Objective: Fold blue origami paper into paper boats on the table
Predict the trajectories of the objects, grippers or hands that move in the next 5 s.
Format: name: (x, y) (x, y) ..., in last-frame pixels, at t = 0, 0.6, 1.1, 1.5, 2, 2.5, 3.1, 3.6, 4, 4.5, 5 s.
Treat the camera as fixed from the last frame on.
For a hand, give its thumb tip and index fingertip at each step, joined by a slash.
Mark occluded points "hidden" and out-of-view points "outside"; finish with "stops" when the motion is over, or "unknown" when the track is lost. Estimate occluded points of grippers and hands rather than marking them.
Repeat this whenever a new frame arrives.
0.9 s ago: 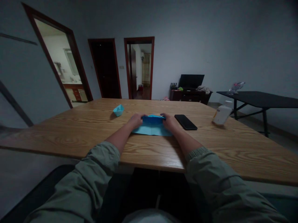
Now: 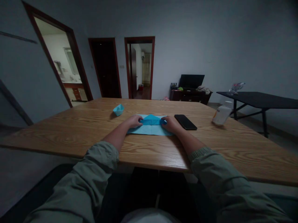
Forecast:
bright blue origami paper: (152, 120) (153, 121) (153, 112) (147, 116) (147, 112) (152, 111) (153, 111) (156, 110) stops
left hand: (142, 125)/(143, 121) (140, 122)/(142, 121) (143, 110)/(140, 111) (142, 109)/(139, 110) (139, 107)/(136, 109) (142, 108)/(139, 109) (147, 109)/(143, 109) (149, 113)/(146, 114) (152, 118)/(149, 114) (151, 113)/(149, 113) (147, 111)/(145, 113)
right hand: (163, 125)/(161, 120) (165, 123)/(165, 122) (168, 111)/(169, 112) (163, 114)/(161, 112) (151, 118)/(154, 117) (154, 116)/(154, 114) (158, 112)/(158, 112) (160, 111)/(160, 112) (158, 112)/(157, 113) (161, 111)/(161, 111) (164, 111)/(165, 112)

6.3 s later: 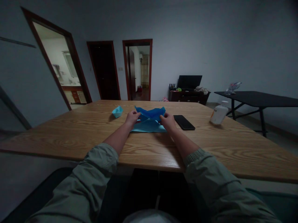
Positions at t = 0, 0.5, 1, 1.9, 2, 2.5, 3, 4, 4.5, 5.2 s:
bright blue origami paper: (150, 115) (151, 116) (152, 116) (150, 118) (150, 121) (147, 123) (145, 124) (147, 124) (151, 124) (151, 126)
left hand: (143, 113)/(138, 114) (141, 111)/(138, 111) (140, 114)/(136, 105) (131, 119)/(127, 121) (132, 123)/(128, 124) (131, 128)/(127, 128) (131, 129)/(125, 128) (139, 122)/(136, 122) (150, 129)/(146, 122) (148, 127)/(145, 121)
right hand: (160, 116)/(161, 117) (160, 117)/(162, 118) (162, 115)/(164, 116) (168, 112)/(171, 108) (167, 112)/(171, 108) (152, 125)/(153, 121) (156, 125)/(157, 122) (158, 124)/(160, 123) (150, 125)/(151, 123) (157, 120)/(162, 117)

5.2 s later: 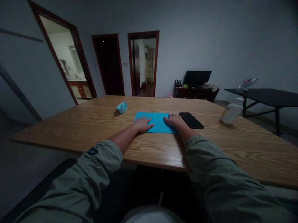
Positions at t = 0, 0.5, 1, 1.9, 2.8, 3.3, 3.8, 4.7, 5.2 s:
light blue paper boat: (122, 108) (122, 108) (122, 108) (122, 108) (122, 108) (122, 108) (132, 107) (158, 107) (156, 105)
right hand: (164, 117)/(169, 114) (165, 120)/(169, 117) (171, 119)/(173, 115) (177, 118)/(175, 117) (170, 118)/(172, 116) (163, 120)/(168, 116) (174, 108)/(180, 102) (166, 104)/(164, 106) (164, 106)/(162, 107)

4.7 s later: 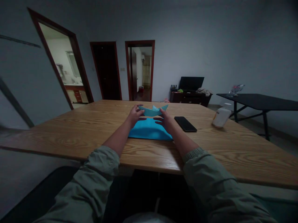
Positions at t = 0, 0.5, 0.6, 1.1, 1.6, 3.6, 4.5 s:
right hand: (161, 109)/(158, 110) (159, 111)/(157, 111) (159, 111)/(156, 112) (157, 110)/(156, 112) (153, 118)/(156, 110) (154, 115)/(154, 117) (164, 110)/(161, 109)

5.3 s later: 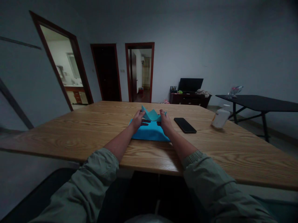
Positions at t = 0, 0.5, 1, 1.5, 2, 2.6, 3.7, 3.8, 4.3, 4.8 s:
left hand: (146, 111)/(146, 112) (146, 111)/(146, 113) (149, 114)/(148, 115) (150, 116)/(150, 116) (150, 115)/(149, 120) (151, 117)/(149, 120) (150, 117)/(149, 120) (150, 117)/(149, 120) (150, 116)/(148, 120) (149, 115)/(148, 117)
right hand: (162, 109)/(159, 111) (161, 111)/(157, 112) (156, 113)/(153, 114) (153, 116)/(153, 117) (153, 116)/(153, 121) (152, 117)/(153, 122) (150, 118)/(152, 121) (150, 118)/(152, 121) (152, 116)/(152, 119) (156, 113)/(156, 117)

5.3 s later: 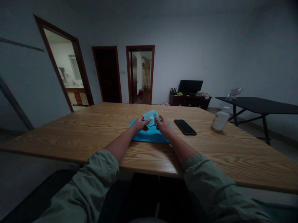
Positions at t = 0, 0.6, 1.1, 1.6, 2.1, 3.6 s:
light blue paper boat: (151, 118) (150, 118) (147, 117) (149, 118) (150, 119) (150, 126)
left hand: (152, 119)/(150, 120) (151, 120)/(149, 121) (150, 120)/(149, 118) (152, 120)/(153, 117) (149, 123)/(151, 117) (146, 131)/(148, 124)
right hand: (155, 117)/(155, 119) (155, 118)/(156, 115) (148, 129)/(148, 114) (150, 123)/(152, 114) (152, 122)/(152, 115) (154, 132)/(155, 124)

